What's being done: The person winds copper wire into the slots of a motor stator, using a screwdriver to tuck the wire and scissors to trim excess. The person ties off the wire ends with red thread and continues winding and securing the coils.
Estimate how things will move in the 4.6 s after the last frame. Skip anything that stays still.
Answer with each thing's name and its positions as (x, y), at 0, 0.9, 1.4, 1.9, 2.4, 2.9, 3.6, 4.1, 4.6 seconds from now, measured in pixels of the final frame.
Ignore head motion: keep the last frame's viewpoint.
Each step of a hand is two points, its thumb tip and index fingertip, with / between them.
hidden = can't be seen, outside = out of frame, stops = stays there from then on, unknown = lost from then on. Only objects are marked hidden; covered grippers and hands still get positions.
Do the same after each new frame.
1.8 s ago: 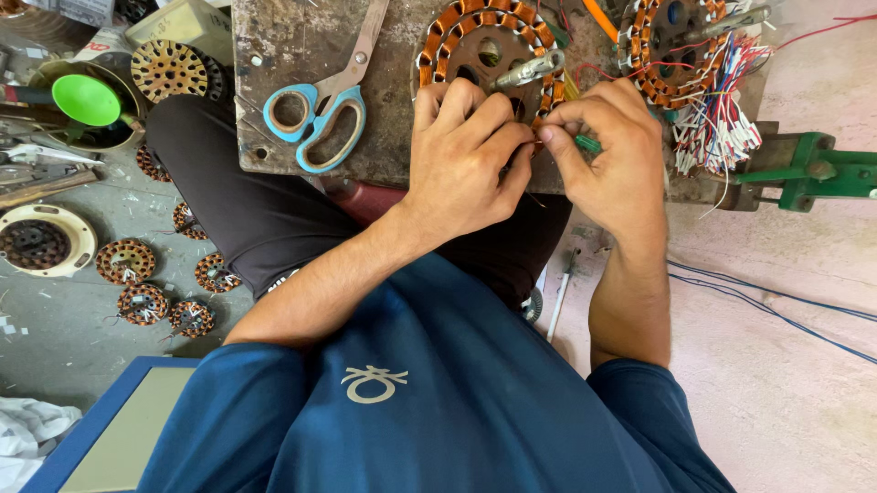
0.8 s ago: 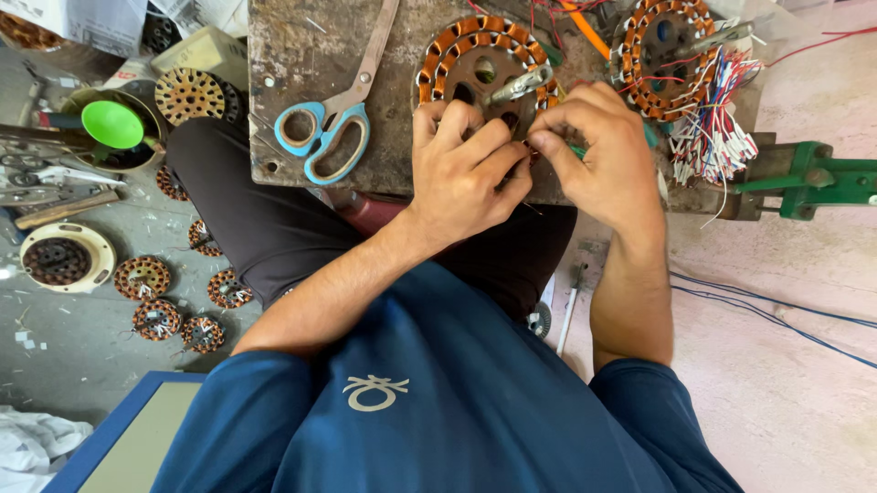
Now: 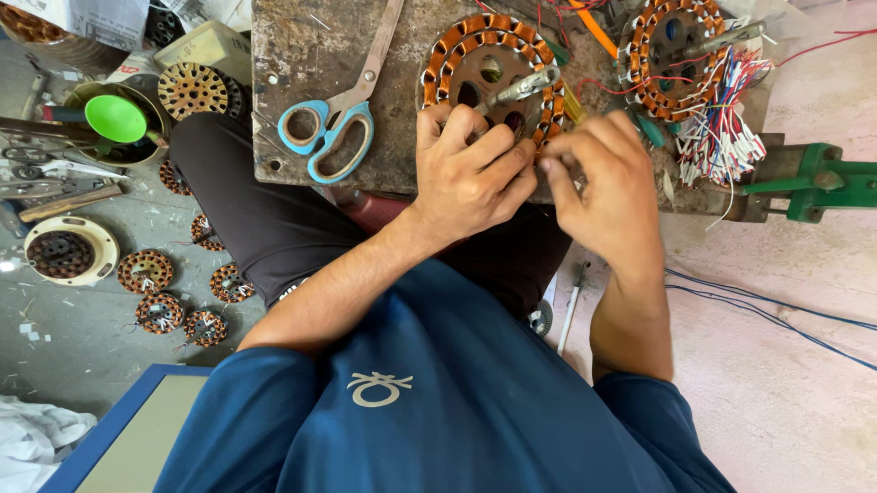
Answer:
blue-handled scissors: (354, 95) (354, 95) (354, 95) (354, 95) (354, 95) (354, 95) (371, 165) (502, 265) (635, 272)
left hand: (533, 165)/(530, 143) (530, 161)/(530, 146) (530, 166)/(529, 145) (531, 164)/(527, 143) (524, 168)/(527, 150) outside/(543, 486) (532, 387)/(508, 376) (557, 246)/(560, 234) (657, 315)/(677, 230)
right hand: (547, 160)/(553, 154) (546, 141)/(550, 135) (548, 144)/(552, 144) (543, 162)/(547, 157) (567, 126)/(574, 129) (325, 233)/(310, 177) (378, 259)/(398, 243) (515, 304)/(548, 292) (585, 268)/(611, 251)

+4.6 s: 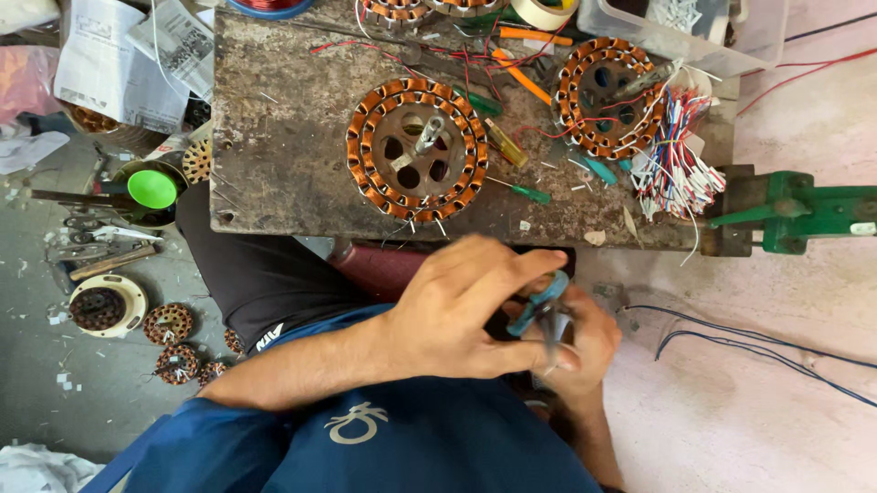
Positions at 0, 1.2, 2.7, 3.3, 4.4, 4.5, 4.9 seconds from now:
blue-handled scissors: (545, 308) (535, 277) (555, 231) (547, 188) (488, 134) stops
left hand: (548, 348)/(539, 260) (446, 198)/(440, 189) (401, 207)/(379, 182) (436, 206)/(434, 190) (433, 198)/(434, 185) stops
right hand: (518, 309)/(541, 290) (533, 319)/(555, 288) (552, 269)/(577, 244) (549, 215)/(549, 204) (455, 190)/(456, 175) stops

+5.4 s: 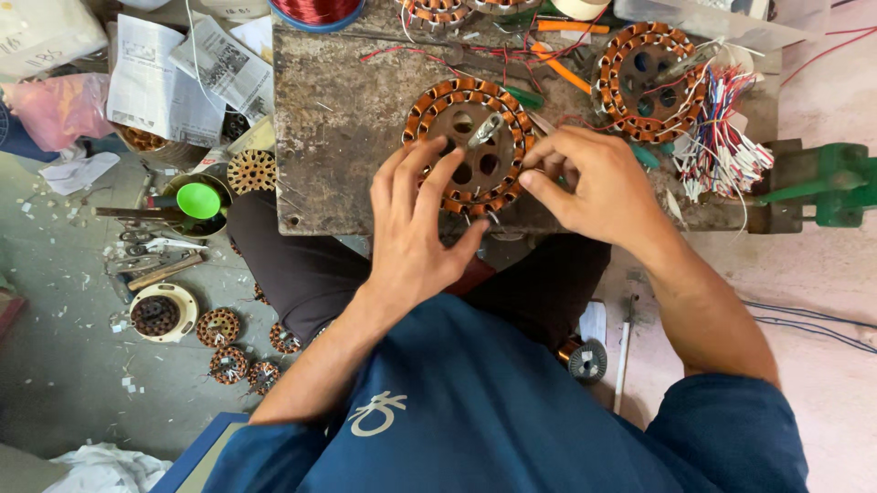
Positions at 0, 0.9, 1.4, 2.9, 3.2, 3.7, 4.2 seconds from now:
left hand: (477, 227)/(459, 168) (463, 237)/(450, 228) (509, 59)/(508, 44) (364, 133)/(355, 136) (359, 136)/(350, 137) (421, 193)/(411, 192) (601, 427)/(627, 393)
right hand: (527, 181)/(533, 168) (561, 228)/(560, 224) (560, 207)/(559, 206) (552, 162)/(554, 151) (548, 163)/(550, 149) (655, 154)/(656, 130) (640, 135)/(647, 129)

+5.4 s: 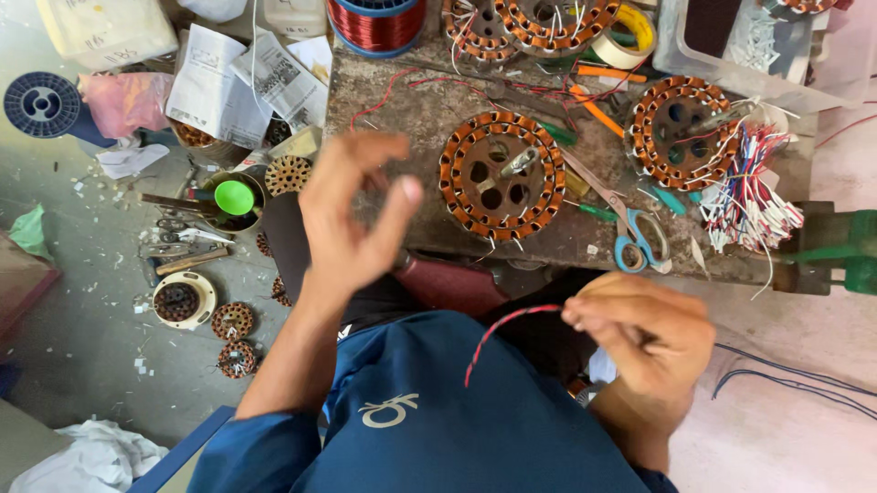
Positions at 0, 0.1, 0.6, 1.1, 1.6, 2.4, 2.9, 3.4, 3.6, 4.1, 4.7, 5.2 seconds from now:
short red wire: (500, 322) (480, 334) (489, 337) (516, 312) (327, 173) (382, 132) stops
short black wire: (500, 322) (479, 334) (488, 336) (533, 313) hidden hidden hidden (701, 416) (712, 402) (606, 381) (488, 351) hidden
left hand: (411, 181)/(400, 152) (481, 311)/(482, 268) (498, 303)/(502, 298) (501, 291)/(501, 287) (313, 116)/(309, 116) (497, 319)/(497, 304) (485, 456)/(495, 454) outside outside outside (532, 394)/(535, 396) (477, 215)/(482, 207)
right hand: (583, 309)/(579, 300) (547, 329)/(548, 320) (517, 299)/(518, 286) (549, 309)/(559, 307) (785, 335)/(788, 339) (500, 307)/(511, 300) (575, 307)/(598, 296) (599, 293)/(625, 293) (605, 292)/(630, 293) (601, 281)/(622, 287) (536, 239)/(525, 227) (523, 234)/(516, 217)

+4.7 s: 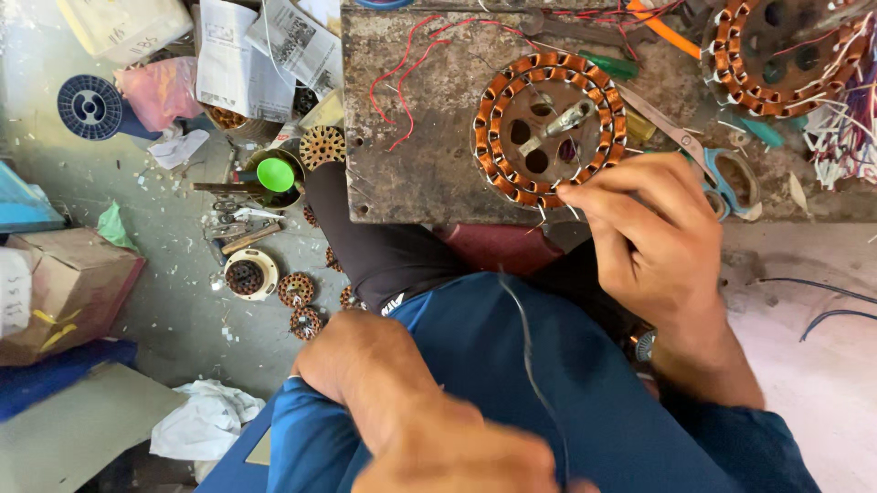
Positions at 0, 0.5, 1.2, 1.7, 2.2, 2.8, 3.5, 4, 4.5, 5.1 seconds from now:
copper-wound motor stator with shaft: (550, 130) (550, 130) (526, 131) (525, 132) (524, 131) stops
left hand: (587, 415)/(590, 418) (506, 184)/(510, 175) (536, 195)/(537, 184) (537, 195)/(536, 184) (545, 200)/(543, 187) (543, 202)/(541, 192) (540, 204)/(536, 192) (539, 201)/(534, 189) (538, 206)/(534, 194) (541, 208)/(537, 196)
right hand: (578, 207)/(564, 197) (562, 201)/(552, 182) (550, 178)/(557, 171) (549, 177)/(557, 170) (548, 178)/(555, 171) (550, 180)/(557, 172) (563, 199)/(563, 189) (570, 211)/(549, 193) (563, 215)/(559, 202) (561, 204)/(565, 196)

